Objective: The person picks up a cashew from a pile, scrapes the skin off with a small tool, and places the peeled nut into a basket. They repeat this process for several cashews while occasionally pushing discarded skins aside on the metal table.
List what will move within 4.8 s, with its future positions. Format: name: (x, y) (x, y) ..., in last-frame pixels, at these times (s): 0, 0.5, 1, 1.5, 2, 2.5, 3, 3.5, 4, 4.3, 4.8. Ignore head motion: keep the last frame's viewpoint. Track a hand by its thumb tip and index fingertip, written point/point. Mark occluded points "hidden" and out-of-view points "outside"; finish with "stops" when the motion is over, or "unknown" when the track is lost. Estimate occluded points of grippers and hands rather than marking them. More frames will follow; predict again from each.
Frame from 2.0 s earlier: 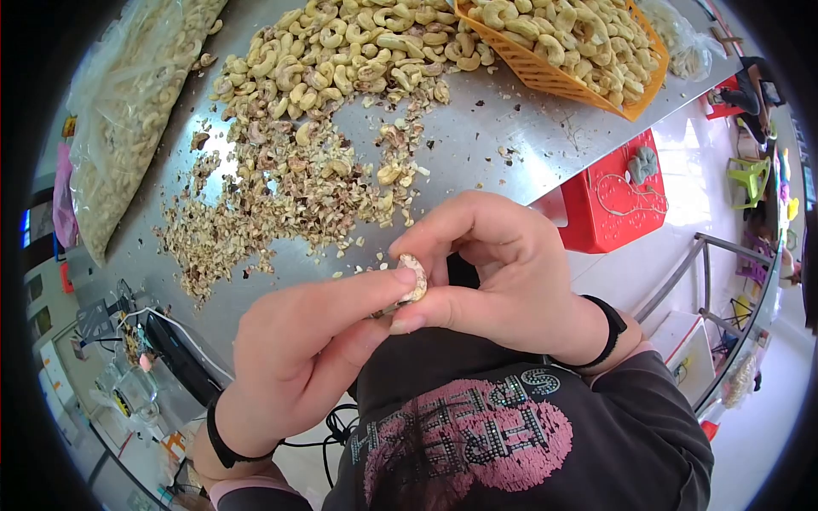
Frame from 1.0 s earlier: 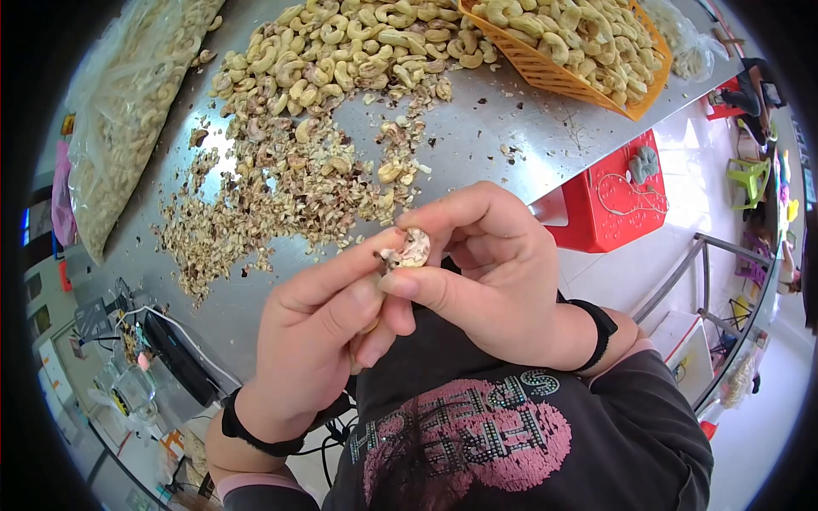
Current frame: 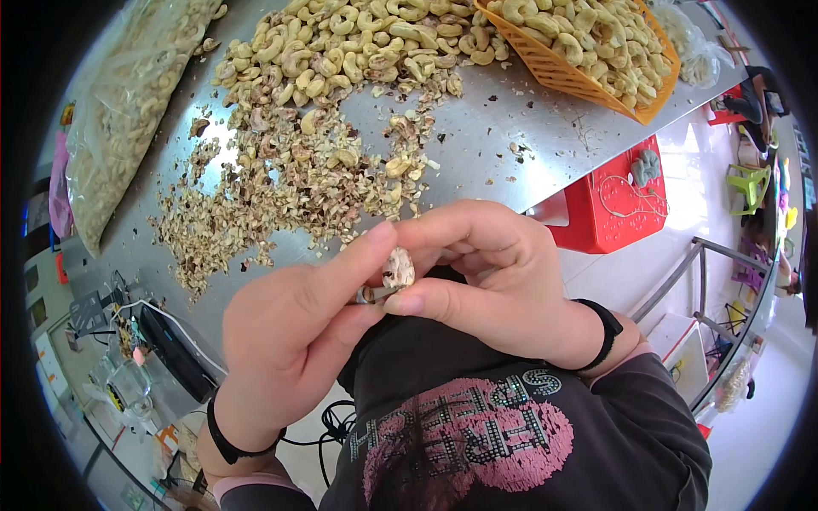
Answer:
cashew with patchy skin: (399, 268) (400, 259) (400, 262) (389, 270) (390, 269) (388, 259) (388, 253) (390, 260) (392, 263) stops
small metal peeling knife: (367, 295) (367, 290) (366, 285) (363, 284) (360, 283) (359, 263) (333, 249) (363, 279) (352, 272) (361, 276) (361, 279)
left hand: (368, 310)/(386, 234) (370, 292)/(391, 240) (367, 300)/(387, 217) (355, 285)/(386, 225) (356, 300)/(380, 226) (359, 281)/(369, 218) (329, 267)/(336, 205) (360, 294)/(378, 225) (357, 287)/(367, 222) (361, 289)/(382, 232) (363, 299)/(374, 234)
right hand: (404, 304)/(388, 244) (401, 289)/(385, 231) (405, 293)/(390, 232) (394, 300)/(385, 249) (396, 300)/(382, 250) (393, 284)/(380, 244) (399, 276)/(381, 234) (398, 288)/(396, 242) stops

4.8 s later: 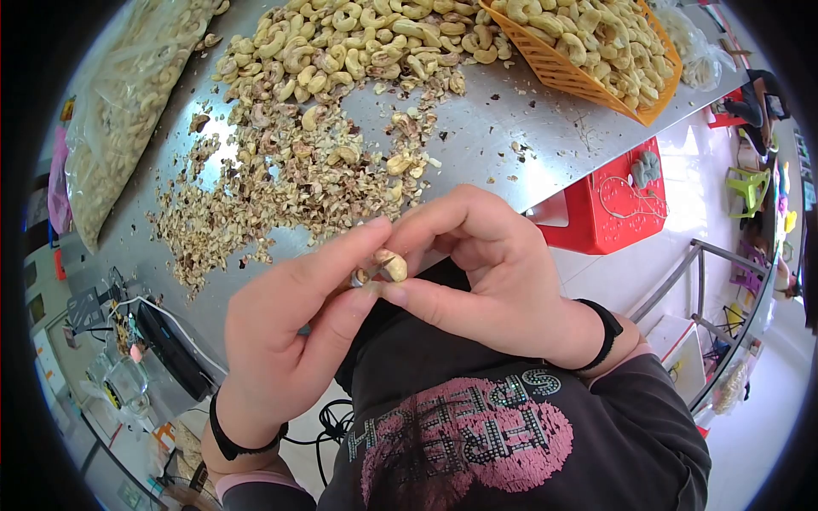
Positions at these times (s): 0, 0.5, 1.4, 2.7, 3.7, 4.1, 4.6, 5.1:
cashew with patchy skin: (391, 266) (399, 269) (406, 270) (401, 282) (399, 286) (402, 273) stops
small metal peeling knife: (362, 276) (368, 288) (368, 291) (367, 307) (364, 309) (371, 295) (352, 284) (355, 286)
left hand: (363, 297)/(375, 231) (364, 302)/(386, 239) (373, 302)/(391, 240) (370, 323)/(387, 251) (365, 323)/(386, 261) (369, 314)/(383, 254) (354, 306)/(362, 237) (359, 296)/(386, 240)
right hand: (398, 290)/(402, 249) (403, 296)/(405, 251) (396, 298)/(416, 261) (401, 304)/(429, 273) (398, 307)/(416, 276) (407, 295)/(414, 257) (409, 294)/(425, 241) (411, 278)/(427, 234)

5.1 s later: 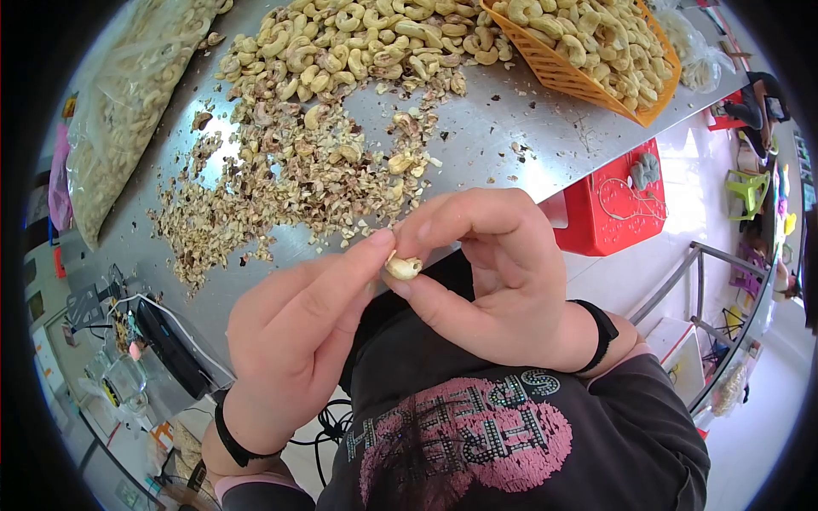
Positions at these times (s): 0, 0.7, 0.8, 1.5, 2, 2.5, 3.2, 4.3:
cashew with patchy skin: (404, 266) (407, 260) (407, 259) (416, 271) (428, 270) (418, 263) (421, 291) (419, 264)
small metal peeling knife: (356, 282) (360, 284) (363, 285) (382, 304) (386, 301) (375, 293) (381, 316) (370, 290)
left hand: (359, 293)/(387, 236) (361, 303)/(374, 227) (362, 305)/(375, 230) (381, 318)/(399, 248) (387, 316)/(409, 253) (378, 313)/(394, 247) (383, 333)/(389, 271) (373, 310)/(388, 256)
right hand: (411, 275)/(427, 230) (425, 279)/(422, 237) (427, 280)/(424, 237) (435, 252)/(428, 254) (453, 244)/(440, 239) (431, 272)/(426, 239) (420, 337)/(433, 269) (445, 269)/(432, 238)

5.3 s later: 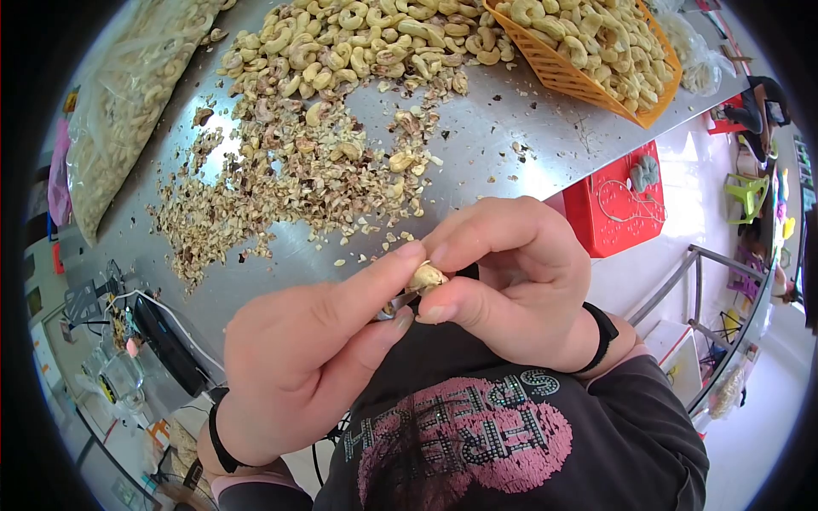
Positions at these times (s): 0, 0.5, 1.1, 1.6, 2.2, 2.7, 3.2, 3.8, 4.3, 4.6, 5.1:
cashew with patchy skin: (426, 277) (429, 264) (426, 254) (419, 250) (581, 101) hidden hidden hidden hidden hidden hidden
small metal peeling knife: (387, 309) (391, 295) (361, 279) (376, 286) (347, 270) (326, 260) (201, 187) (156, 120) (186, 84) (206, 68) (208, 72)
left hand: (393, 331)/(402, 257) (397, 305)/(408, 243) (373, 299)/(380, 218) (380, 303)/(391, 222) (338, 273)/(366, 212) (322, 259)/(344, 198) (198, 176)/(216, 141) (171, 103)/(184, 99) (204, 80)/(208, 75) (226, 62)/(223, 54) (228, 66)/(225, 69)
right hand: (425, 301)/(443, 261) (423, 293)/(442, 237) (445, 281)/(438, 215) (444, 255)/(422, 214) (605, 110)/(584, 84) (663, 79)/(656, 59) (572, 158)/(563, 125) (502, 180)/(488, 155) (481, 170)/(467, 147) (483, 158)/(471, 136) (485, 147)/(474, 130)

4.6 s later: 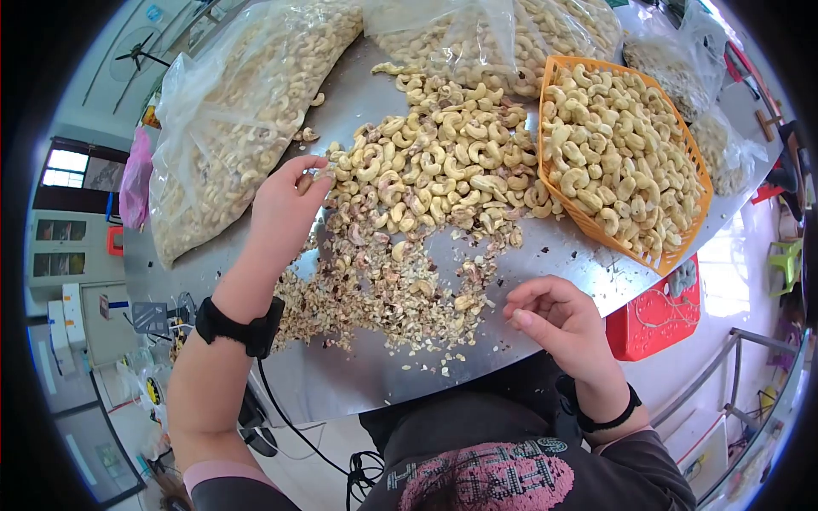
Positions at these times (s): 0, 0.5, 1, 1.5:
small metal peeling knife: (305, 181) (306, 182) (321, 274) (382, 394)
cashew with pinkish skin: hidden (323, 178) (345, 261) (415, 380)
left hand: (324, 182)/(319, 169) (325, 183)/(320, 180) (342, 278)/(353, 262) (409, 388)/(413, 361)
right hand: (520, 318)/(515, 298) (523, 309)/(519, 290) (499, 332)/(498, 311) (433, 397)/(416, 363)

